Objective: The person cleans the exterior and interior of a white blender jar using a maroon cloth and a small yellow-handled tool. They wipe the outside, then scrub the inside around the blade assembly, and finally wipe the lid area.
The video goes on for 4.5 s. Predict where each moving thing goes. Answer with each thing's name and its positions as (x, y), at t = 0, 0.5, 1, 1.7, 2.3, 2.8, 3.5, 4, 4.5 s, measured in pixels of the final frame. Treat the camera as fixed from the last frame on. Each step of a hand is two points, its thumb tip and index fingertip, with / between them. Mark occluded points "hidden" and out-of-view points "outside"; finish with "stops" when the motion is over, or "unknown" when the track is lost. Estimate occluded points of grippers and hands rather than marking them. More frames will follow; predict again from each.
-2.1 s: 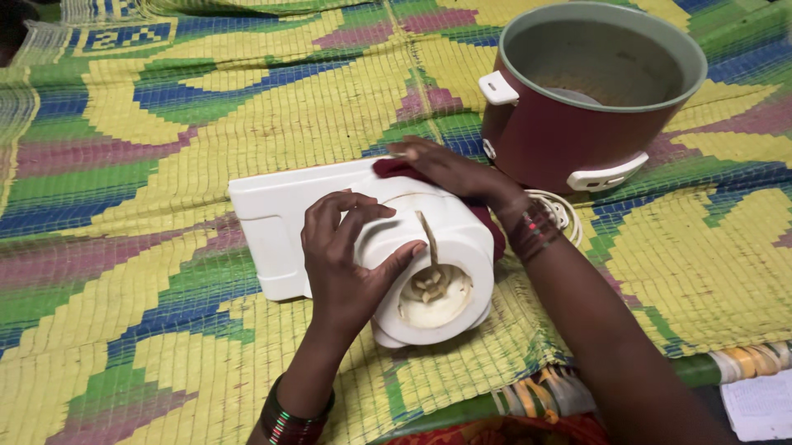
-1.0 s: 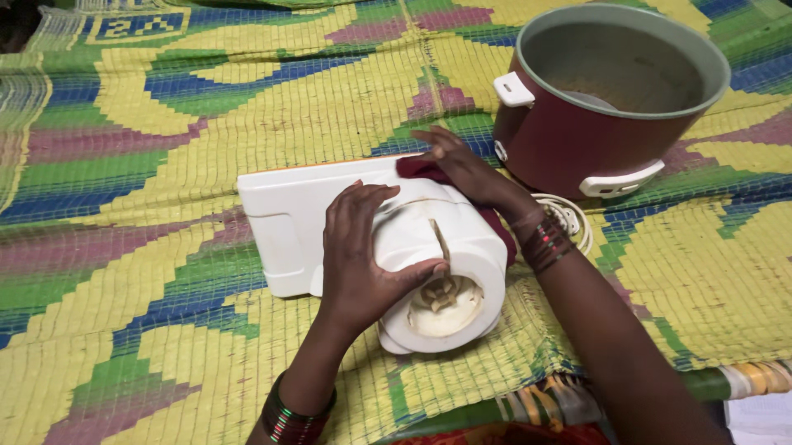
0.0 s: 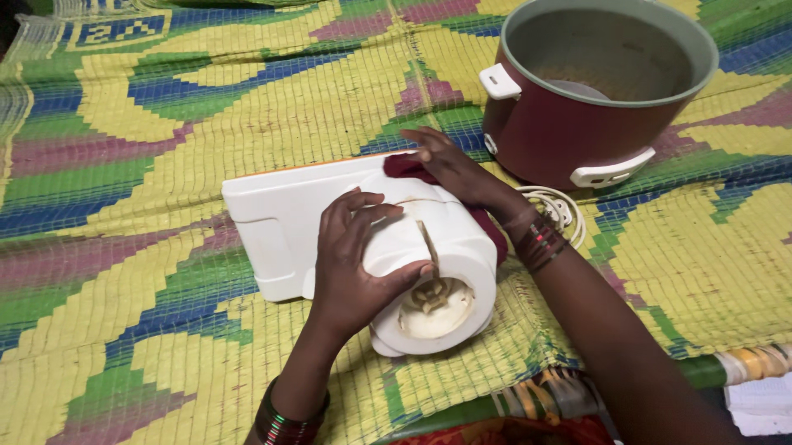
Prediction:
maroon cloth: (406, 167) (443, 184) (441, 179) (453, 209) (367, 210) (403, 177) (390, 187) (368, 192) (372, 192)
left hand: (430, 272)/(395, 213) (432, 274)/(398, 207) (435, 288)/(398, 196) (440, 295)/(362, 194) (448, 294)/(342, 197) (446, 286)/(343, 193) (451, 291)/(346, 196) (449, 289)/(343, 195) (445, 287)/(348, 193)
right hand: (420, 155)/(401, 150) (474, 185)/(436, 174) (456, 177)/(431, 172) (487, 218)/(441, 210) (373, 206)/(366, 189) (406, 191)/(404, 178) (397, 178)/(390, 167) (377, 185)/(370, 169) (379, 189)/(371, 185)

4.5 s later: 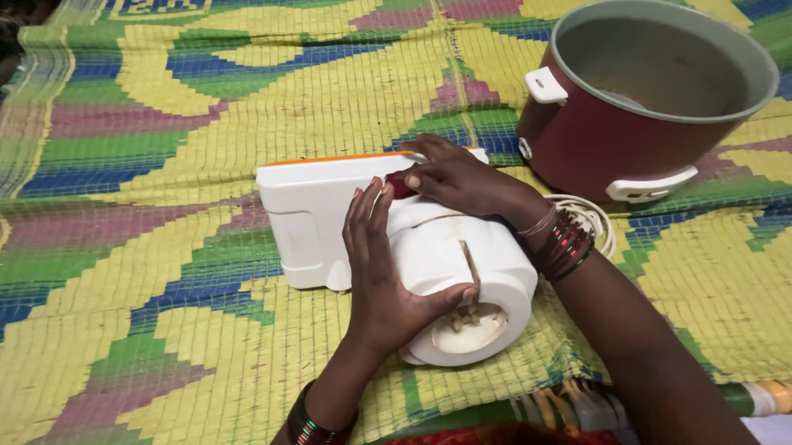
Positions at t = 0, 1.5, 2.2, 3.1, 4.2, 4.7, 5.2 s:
white blender base with orange trim: (415, 241) (412, 249) (411, 251) (413, 248) (414, 243) (413, 226) (411, 212)
maroon cloth: (401, 184) (475, 182) (409, 184) (474, 183) (502, 201) stops
left hand: (477, 291)/(386, 186) (474, 302)/(427, 220) (470, 302)/(433, 228) (474, 303)/(439, 227) (476, 303)/(442, 228) (478, 299)/(445, 223) (463, 265)/(445, 223)
right hand: (410, 183)/(399, 177) (486, 182)/(468, 175) (420, 180)/(410, 177) (488, 185)/(472, 176) (507, 197)/(492, 185) (515, 191)/(498, 176) (537, 218)/(502, 195)

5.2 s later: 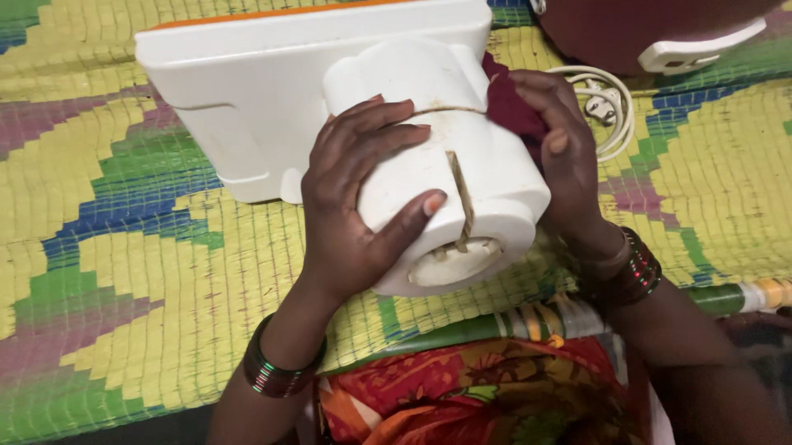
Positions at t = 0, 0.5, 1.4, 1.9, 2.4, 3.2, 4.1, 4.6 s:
white blender base with orange trim: (371, 126) (383, 122) (385, 125) (383, 127) (386, 142) (382, 146) stops
maroon cloth: (511, 104) (502, 164) (512, 142) (510, 130) (508, 159) (504, 146) (500, 170) (491, 136)
left hand: (447, 202)/(422, 141) (428, 188)/(419, 147) (422, 187)/(415, 153) (421, 187)/(415, 151) (426, 200)/(421, 156) (431, 196)/(419, 154) stops
right hand: (557, 132)/(504, 95) (512, 219)/(474, 172) (548, 163)/(482, 138) (554, 139)/(487, 122) (567, 184)/(498, 149) (587, 154)/(513, 140) (568, 189)/(509, 164) (562, 159)/(501, 124)

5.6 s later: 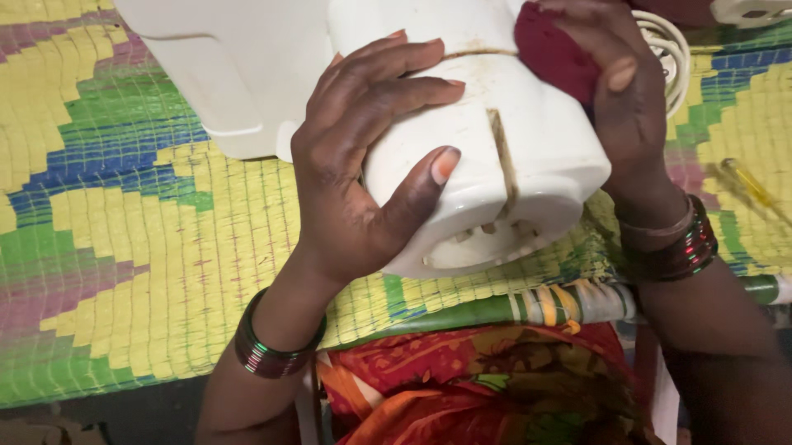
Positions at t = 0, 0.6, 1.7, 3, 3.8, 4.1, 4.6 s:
maroon cloth: (556, 56) (561, 25) outside stops
yellow-handled screwdriver: (752, 188) (752, 188) (722, 49) outside outside (765, 99) (784, 99)
left hand: (454, 161)/(444, 104) (451, 156)/(445, 96) (441, 138)/(442, 82) (429, 138)/(433, 87) stops
right hand: (622, 67)/(540, 29) (591, 50)/(550, 16) (716, 72)/(728, 57) (592, 93)/(624, 52) (592, 98)/(621, 64) (580, 112)/(630, 65) (587, 115)/(634, 67)

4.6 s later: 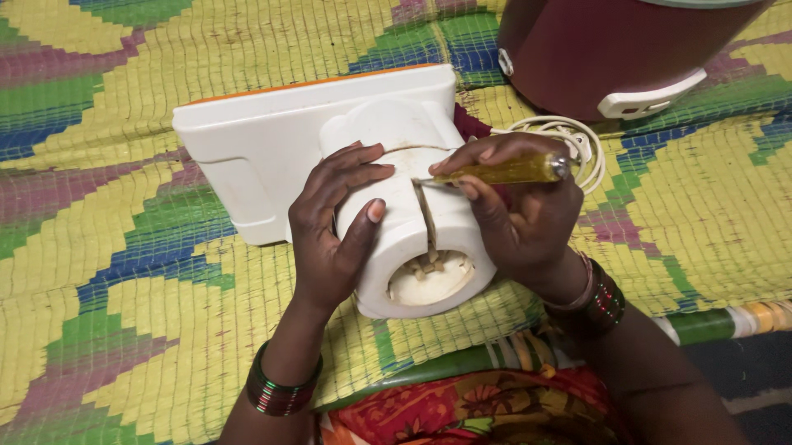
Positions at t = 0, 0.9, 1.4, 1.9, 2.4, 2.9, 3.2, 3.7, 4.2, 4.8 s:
yellow-handled screwdriver: (505, 172) (517, 183) (475, 170) (454, 179) (449, 191) (459, 181) (447, 181) (443, 194) (450, 176) (450, 180)
right hand: (472, 184)/(491, 156) (483, 186)/(496, 163) (436, 184)/(454, 155) (423, 201)/(444, 163) (423, 213)/(444, 175) (428, 210)/(448, 175) (418, 214)/(439, 174) (416, 213)/(441, 178) (421, 205)/(444, 172) (423, 204)/(445, 170)

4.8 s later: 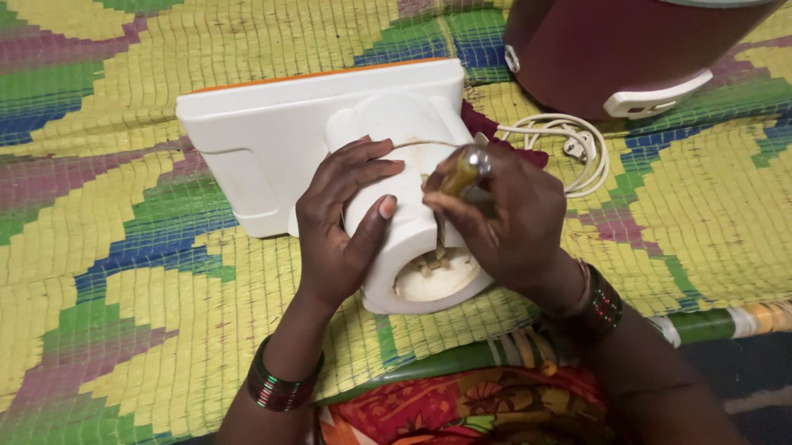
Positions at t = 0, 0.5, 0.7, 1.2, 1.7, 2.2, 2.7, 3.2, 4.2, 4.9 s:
white blender base with orange trim: (365, 164) (365, 168) (365, 167) (363, 173) (363, 172) (363, 170) (366, 174) (363, 177) (352, 184) (353, 183)
yellow-handled screwdriver: (459, 176) (464, 158) (446, 176) (438, 159) (442, 151) (454, 183) (466, 194) (610, 176) (483, 258) (471, 250)
left hand: (395, 201)/(397, 168) (397, 204)/(397, 171) (400, 204)/(399, 170) (403, 208)/(400, 175) (399, 206)/(399, 174) (401, 204)/(398, 173) (402, 200)/(398, 168) (394, 195)/(396, 167) (350, 124)/(371, 121) (354, 126)/(374, 123)
right hand: (430, 200)/(453, 166) (434, 186)/(456, 158) (423, 201)/(439, 163) (423, 189)/(440, 135) (423, 187)/(448, 151) (428, 211)/(451, 180) (432, 211)/(456, 185) (560, 192)/(603, 152) (440, 244)/(469, 247) (435, 229)/(463, 236)

